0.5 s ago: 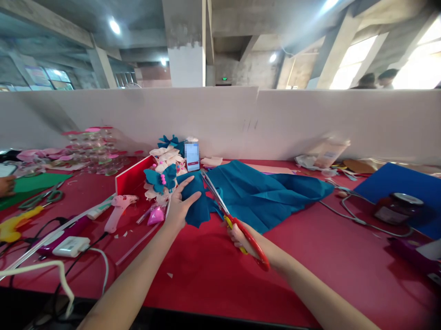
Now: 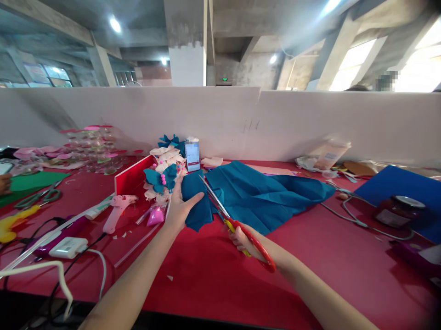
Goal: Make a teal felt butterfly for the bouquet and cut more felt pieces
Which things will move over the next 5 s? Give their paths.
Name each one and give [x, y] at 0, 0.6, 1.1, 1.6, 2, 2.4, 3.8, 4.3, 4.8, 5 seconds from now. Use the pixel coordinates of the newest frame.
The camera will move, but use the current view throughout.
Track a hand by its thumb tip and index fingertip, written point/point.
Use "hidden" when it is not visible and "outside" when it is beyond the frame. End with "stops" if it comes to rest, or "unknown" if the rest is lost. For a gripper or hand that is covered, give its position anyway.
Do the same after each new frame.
folded teal felt piece: [198, 200] [197, 201] [197, 202] [197, 202] [196, 201] [196, 201] [192, 198] [190, 197] [187, 196] [185, 196]
left hand: [202, 191]/[183, 171] [203, 191]/[183, 173] [203, 190]/[185, 175] [202, 190]/[185, 175] [202, 189]/[185, 176] [201, 189]/[185, 175] [198, 188]/[196, 183] [195, 186]/[194, 182] stops
right hand: [233, 231]/[233, 240] [229, 226]/[230, 237] [229, 226]/[229, 238] [226, 225]/[233, 237] [224, 225]/[233, 237] [223, 227]/[233, 237] stops

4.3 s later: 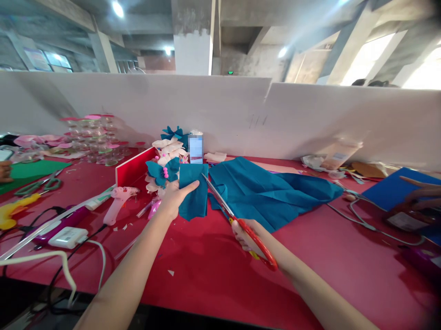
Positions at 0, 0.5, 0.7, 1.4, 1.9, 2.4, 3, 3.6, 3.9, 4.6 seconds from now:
folded teal felt piece: [194, 192] [191, 191] [188, 190] [182, 193] [177, 193] [183, 190] [197, 199] [204, 208] [206, 209] [207, 210]
left hand: [199, 181]/[198, 176] [197, 181]/[195, 177] [196, 181]/[194, 177] [192, 183]/[191, 181] [188, 183]/[187, 179] [189, 176]/[188, 172] [202, 183]/[200, 178] [210, 190]/[209, 182] stops
right hand: [228, 225]/[239, 236] [227, 227]/[239, 239] [228, 227]/[238, 240] [227, 230]/[239, 243] [227, 232]/[239, 244] [237, 236]/[230, 241] [240, 232]/[233, 241] [240, 233]/[232, 240] [241, 232]/[228, 237] unknown

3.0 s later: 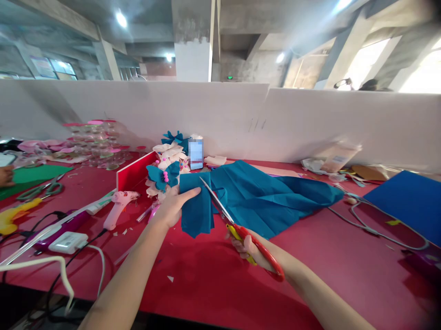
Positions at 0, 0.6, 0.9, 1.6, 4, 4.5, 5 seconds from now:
folded teal felt piece: [196, 204] [204, 213] [205, 214] [207, 215] [215, 211] [215, 211] [213, 214]
left hand: [201, 188]/[200, 182] [210, 195]/[209, 187] [210, 196]/[210, 187] [210, 197]/[210, 188] [210, 192]/[212, 190] [209, 192]/[212, 192] [206, 189]/[209, 185]

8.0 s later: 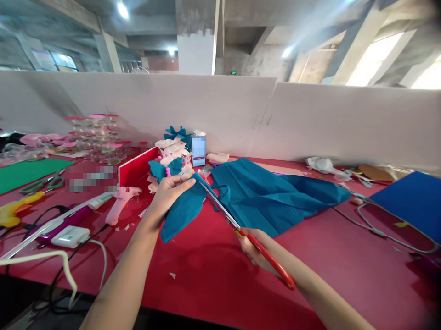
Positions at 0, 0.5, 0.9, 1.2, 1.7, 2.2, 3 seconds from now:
large scissors with red and yellow handles: [238, 229] [242, 234] [254, 249] [256, 256] [259, 262] [261, 266] [266, 243]
folded teal felt piece: [183, 209] [179, 211] [182, 220] [181, 225] [181, 228] [181, 232] [206, 190]
left hand: [197, 180]/[195, 184] [196, 185]/[194, 190] [204, 199]/[202, 205] [205, 205]/[203, 211] [208, 210]/[205, 215] [209, 217]/[206, 220] [173, 164]/[198, 170]
right hand: [240, 237]/[248, 249] [240, 244]/[253, 257] [257, 261]/[263, 274] [262, 272]/[265, 279] [266, 278]/[267, 284] [267, 283]/[270, 287] [260, 241]/[270, 266]

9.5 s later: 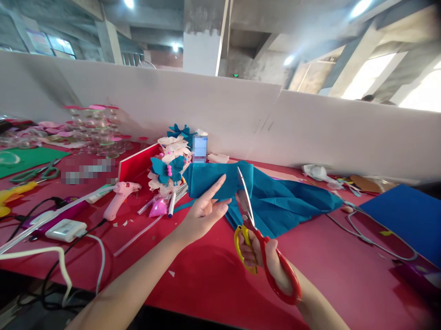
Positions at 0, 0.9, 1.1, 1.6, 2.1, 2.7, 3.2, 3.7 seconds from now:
folded teal felt piece: [219, 181] [221, 186] [221, 186] [223, 190] [224, 191] [224, 192] [223, 191] [221, 186]
left hand: [228, 205]/[225, 175] [232, 212]/[227, 181] [233, 215]/[230, 184] [238, 224]/[233, 188] [239, 226]/[233, 188] [240, 226]/[235, 188] [239, 227]/[233, 187] [232, 212]/[225, 179]
right hand: [262, 236]/[244, 249] [265, 239]/[233, 248] [267, 244]/[231, 253] [270, 247]/[238, 252] [264, 241]/[235, 252] [260, 239]/[234, 251] [253, 239]/[234, 251] [248, 240]/[245, 254]

